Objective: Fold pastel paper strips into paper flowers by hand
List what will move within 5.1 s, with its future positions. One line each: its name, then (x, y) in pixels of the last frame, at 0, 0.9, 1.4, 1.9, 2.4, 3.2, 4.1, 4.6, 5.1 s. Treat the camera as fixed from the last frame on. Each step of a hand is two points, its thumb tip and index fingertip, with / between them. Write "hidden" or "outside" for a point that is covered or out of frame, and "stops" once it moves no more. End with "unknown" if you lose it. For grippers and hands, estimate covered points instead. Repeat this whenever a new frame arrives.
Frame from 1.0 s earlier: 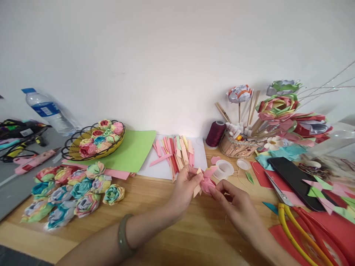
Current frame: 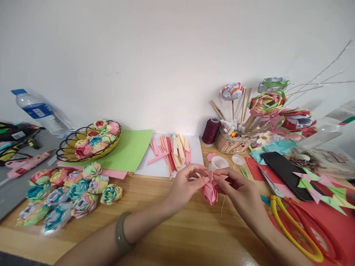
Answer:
pink folded paper flower: (210, 190) (212, 186) (211, 186) (211, 186) (211, 186) (211, 187) (212, 187) (219, 193) (218, 193)
left hand: (209, 179)/(207, 173) (208, 186)/(213, 183) (207, 186)/(212, 184) (210, 186)/(213, 184) (212, 187)/(214, 185) (210, 186)/(213, 186) (206, 187)/(213, 191) (214, 187)/(203, 183) (213, 187)/(203, 184)
right hand: (214, 175)/(211, 176) (219, 189)/(214, 185) (219, 188)/(212, 186) (219, 189)/(214, 187) (219, 189)/(215, 187) (218, 188)/(213, 187) (223, 193)/(216, 196) (267, 162)/(271, 162) (282, 170)/(300, 173)

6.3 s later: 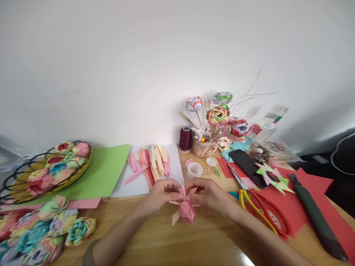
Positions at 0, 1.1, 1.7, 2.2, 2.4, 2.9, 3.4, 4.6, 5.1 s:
pink folded paper flower: (186, 208) (185, 201) (184, 200) (185, 201) (184, 203) (184, 201) (185, 207) stops
left hand: (186, 197)/(182, 195) (186, 193)/(182, 191) (183, 199)/(184, 200) (182, 202)/(183, 206) (182, 202)/(182, 206) (181, 201)/(182, 207) (186, 201)/(183, 201) (186, 201)/(183, 196) (183, 201)/(180, 198)
right hand: (185, 197)/(183, 194) (187, 192)/(185, 190) (190, 199)/(188, 196) (192, 200)/(188, 201) (192, 202)/(188, 201) (191, 201)/(187, 201) (187, 199)/(194, 203) (183, 197)/(186, 199) (184, 201)/(185, 201)

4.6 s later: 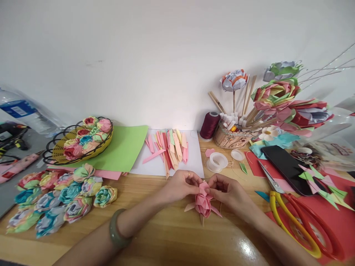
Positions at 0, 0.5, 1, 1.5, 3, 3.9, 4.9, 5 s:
pink folded paper flower: (204, 201) (205, 199) (205, 201) (205, 202) (206, 193) (205, 199) (196, 184) (198, 184)
left hand: (207, 193)/(203, 187) (205, 193)/(200, 188) (202, 196)/(201, 192) (203, 195)/(200, 193) (209, 176)/(203, 181) (207, 177)/(215, 185) (195, 167)/(197, 177) (195, 167)/(197, 175)
right hand: (204, 187)/(206, 190) (205, 192)/(205, 192) (205, 194)/(205, 198) (207, 194)/(209, 202) (216, 192)/(204, 187) (214, 198)/(204, 189) (218, 209)/(207, 207) (222, 198)/(216, 197)

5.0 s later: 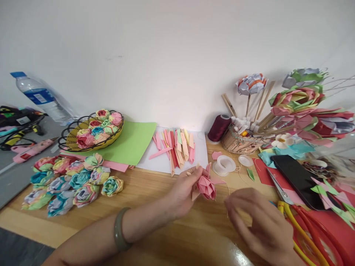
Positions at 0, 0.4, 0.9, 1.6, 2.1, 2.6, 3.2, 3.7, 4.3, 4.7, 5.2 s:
pink folded paper flower: (206, 185) (215, 198) (214, 196) (214, 196) (212, 204) (208, 203) (206, 201) (207, 202) (207, 203) (206, 197) (207, 196)
left hand: (204, 167)/(205, 176) (217, 179)/(212, 182) (216, 184)/(216, 182) (215, 185)/(215, 185) (219, 188)/(211, 187) (213, 193)/(208, 189) (208, 188)/(205, 188) (211, 195)/(207, 189) (206, 191)/(209, 188) (217, 181)/(213, 183) (209, 174)/(206, 183)
right hand: (230, 201)/(224, 199) (220, 184)/(212, 177) (221, 190)/(219, 184) (221, 190)/(224, 189) (217, 194)/(219, 196) (212, 191)/(210, 192) (208, 191)/(207, 194) (208, 193)/(209, 193) (210, 194)/(208, 197) (216, 193)/(212, 191) (219, 204)/(207, 200)

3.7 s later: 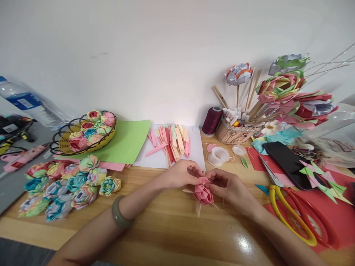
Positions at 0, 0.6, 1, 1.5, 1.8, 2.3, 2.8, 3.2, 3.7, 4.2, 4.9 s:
pink folded paper flower: (204, 192) (204, 193) (202, 187) (203, 186) (201, 178) (206, 181) (204, 185) (207, 181) (208, 181) (208, 187) (205, 195)
left hand: (207, 184)/(203, 179) (202, 182)/(205, 178) (211, 170)/(208, 174) (204, 165)/(202, 174) (199, 160)/(197, 169) (205, 163)/(200, 171) (206, 166)/(202, 173) (204, 172)/(208, 170) (204, 175)/(213, 173) (206, 185)/(208, 184) (210, 183)/(205, 179)
right hand: (203, 184)/(205, 184) (206, 184)/(205, 188) (211, 183)/(207, 181) (214, 192)/(203, 189) (215, 196)/(206, 196) (212, 172)/(207, 167) (208, 176)/(206, 171) (212, 176)/(211, 172) (216, 178)/(215, 176) (213, 186)/(213, 189) (208, 182)/(208, 184)

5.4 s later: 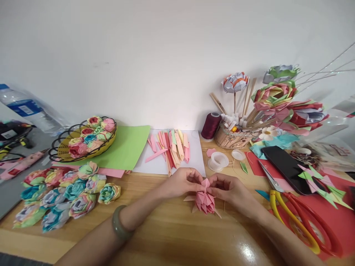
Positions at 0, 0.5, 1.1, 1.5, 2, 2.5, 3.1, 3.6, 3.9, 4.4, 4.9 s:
pink folded paper flower: (205, 199) (206, 202) (206, 205) (206, 202) (204, 203) (203, 201) (205, 196) (204, 180) stops
left hand: (209, 190)/(203, 185) (207, 191)/(204, 187) (212, 193)/(205, 192) (209, 195)/(203, 190) (207, 198)/(203, 191) (202, 193)/(201, 192) (202, 183)/(206, 178) (206, 173)/(210, 170) (209, 177)/(214, 176) (206, 172)/(209, 179) (201, 169)/(202, 172)
right hand: (206, 188)/(205, 188) (207, 191)/(205, 191) (208, 195)/(209, 195) (205, 192)/(205, 193) (204, 195)/(202, 200) (202, 192)/(203, 199) (211, 187)/(204, 187) (217, 178)/(218, 180) (212, 178)/(212, 189) (212, 181)/(219, 193) (215, 180)/(221, 192)

